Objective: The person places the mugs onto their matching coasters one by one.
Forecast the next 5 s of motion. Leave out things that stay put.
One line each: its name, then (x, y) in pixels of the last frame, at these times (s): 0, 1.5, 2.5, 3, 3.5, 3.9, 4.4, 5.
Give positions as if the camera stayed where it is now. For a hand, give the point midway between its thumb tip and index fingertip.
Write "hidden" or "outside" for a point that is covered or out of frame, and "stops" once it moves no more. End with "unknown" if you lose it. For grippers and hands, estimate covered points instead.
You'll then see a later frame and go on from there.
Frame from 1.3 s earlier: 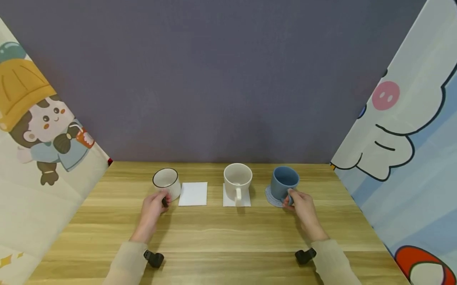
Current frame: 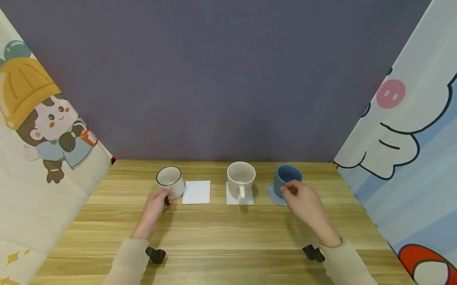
right hand: (286, 188) (246, 176) (221, 178) (212, 178) (208, 181) (207, 183) (207, 185) (208, 187)

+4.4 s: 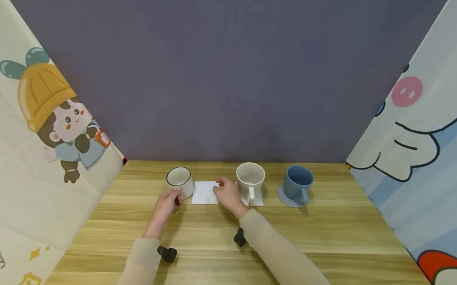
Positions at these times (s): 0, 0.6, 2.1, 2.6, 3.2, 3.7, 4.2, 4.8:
white mug with black rim and handle: (180, 183) (180, 183) (180, 183) (180, 184) (184, 181) (187, 182) (193, 182) (197, 183)
left hand: (180, 195) (181, 194) (180, 195) (178, 196) (181, 193) (184, 194) (190, 196) (194, 196)
right hand: (216, 185) (217, 187) (218, 197) stops

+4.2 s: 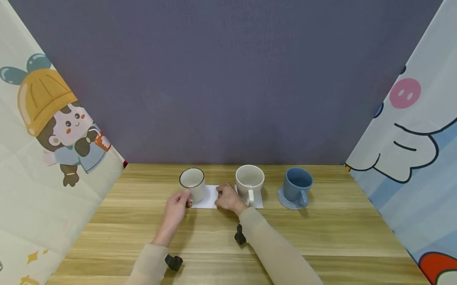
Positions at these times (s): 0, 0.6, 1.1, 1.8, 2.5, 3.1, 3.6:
white mug with black rim and handle: (193, 184) (196, 185) (199, 186) stops
left hand: (189, 198) (194, 199) (198, 199) (201, 199) stops

